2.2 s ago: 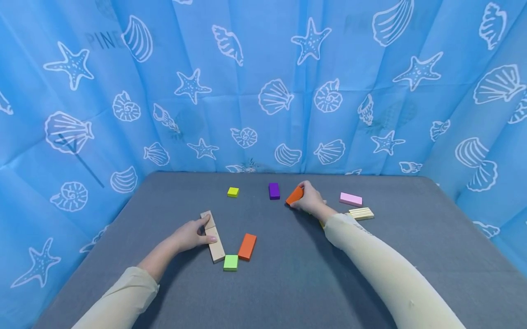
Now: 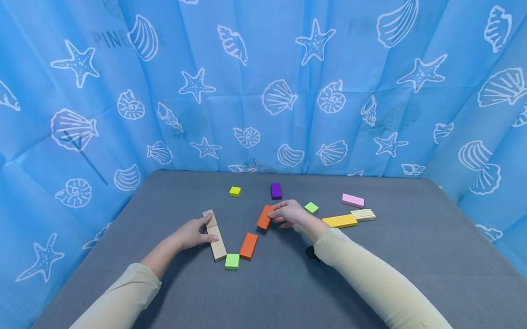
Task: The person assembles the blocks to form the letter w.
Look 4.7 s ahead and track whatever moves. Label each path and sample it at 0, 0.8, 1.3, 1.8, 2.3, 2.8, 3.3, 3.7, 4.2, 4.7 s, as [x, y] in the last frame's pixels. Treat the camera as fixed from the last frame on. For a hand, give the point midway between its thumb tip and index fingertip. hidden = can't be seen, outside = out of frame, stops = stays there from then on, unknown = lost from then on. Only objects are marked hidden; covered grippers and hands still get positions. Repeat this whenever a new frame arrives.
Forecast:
orange rectangular block: [265, 217] [257, 224] stops
left hand: [220, 227] [220, 227] [220, 227] [220, 227] [220, 227] [221, 227] [224, 226] [243, 233] [260, 238] [260, 239]
right hand: [275, 212] [265, 221] [263, 220] [262, 220] [262, 221] [263, 221] [263, 220] [279, 212] [307, 201] [313, 206]

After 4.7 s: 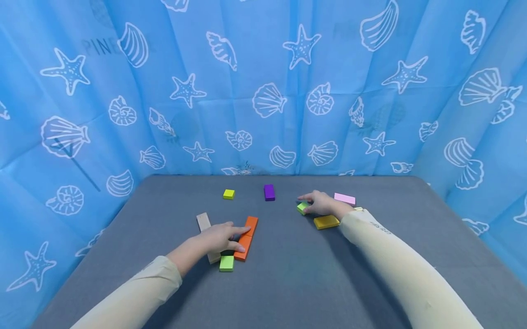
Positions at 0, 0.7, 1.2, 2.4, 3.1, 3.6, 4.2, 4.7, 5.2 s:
green square block: [303, 207] [298, 205] [283, 209] [263, 215] stops
right hand: [305, 206] [301, 206] [289, 209] [268, 213] [267, 213] [269, 209] [276, 189] [274, 190] [278, 191]

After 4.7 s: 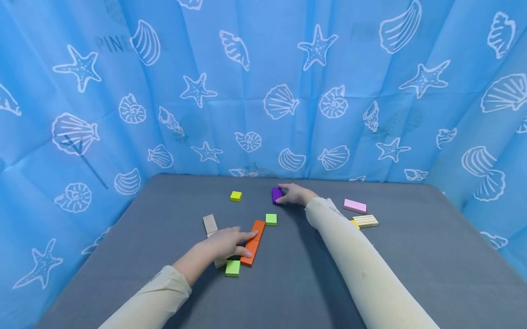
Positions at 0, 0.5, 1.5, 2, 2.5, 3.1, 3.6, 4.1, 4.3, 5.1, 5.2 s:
purple rectangular block: [278, 196] [281, 195] [286, 213] [285, 237] stops
right hand: [282, 194] [287, 195] [291, 211] [290, 232] [288, 234] [288, 231] [288, 230] [311, 219] [326, 211] [359, 202] [360, 203]

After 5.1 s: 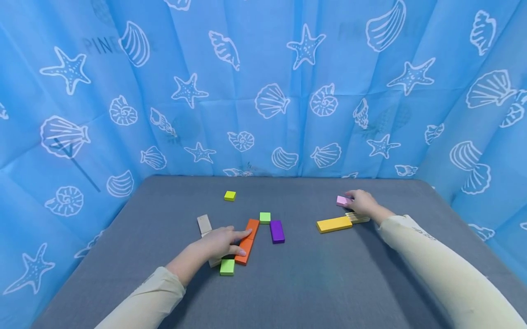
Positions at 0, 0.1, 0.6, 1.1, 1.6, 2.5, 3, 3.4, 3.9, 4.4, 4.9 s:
pink rectangular block: [345, 202] [346, 202] [346, 201] [351, 196] [343, 204] [315, 241] [298, 259] [296, 261] [287, 259] [282, 254] [281, 254]
right hand: [351, 199] [352, 200] [352, 201] [357, 194] [349, 199] [318, 235] [303, 251] [300, 255] [292, 260] [287, 257] [286, 256]

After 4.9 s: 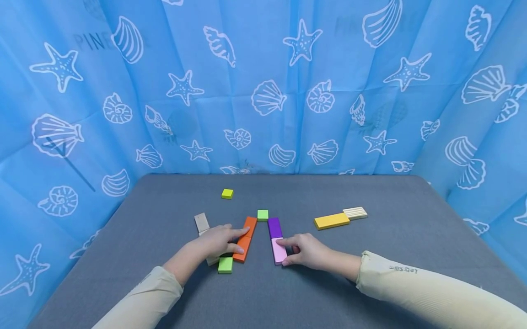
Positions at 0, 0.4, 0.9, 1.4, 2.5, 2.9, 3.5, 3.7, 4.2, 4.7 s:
yellow square block: [227, 194] [227, 194] [227, 194] [227, 194] [241, 195] [257, 191] [284, 202] [292, 211] [304, 247] [301, 269]
left hand: [253, 240] [253, 241] [253, 241] [253, 242] [252, 242] [253, 242] [254, 241] [262, 233] [282, 232] [285, 237]
right hand: [284, 253] [284, 251] [277, 216] [251, 195] [246, 196] [262, 193] [287, 205] [294, 212] [306, 249] [303, 271]

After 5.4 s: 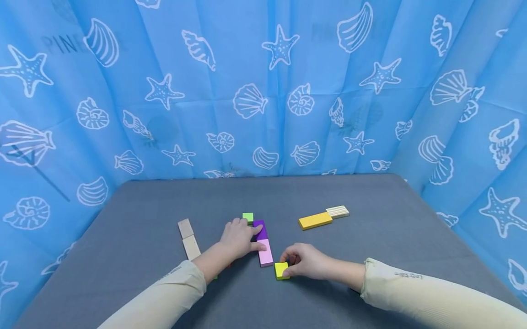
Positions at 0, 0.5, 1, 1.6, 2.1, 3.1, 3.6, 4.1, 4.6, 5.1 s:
long golden-yellow block: [315, 220] [315, 220] [315, 220] [311, 221] [312, 221] [297, 238] [295, 244] stops
right hand: [286, 271] [285, 265] [311, 227] [317, 222] [318, 224] [301, 231] [299, 237] [298, 238] [296, 238] [299, 232]

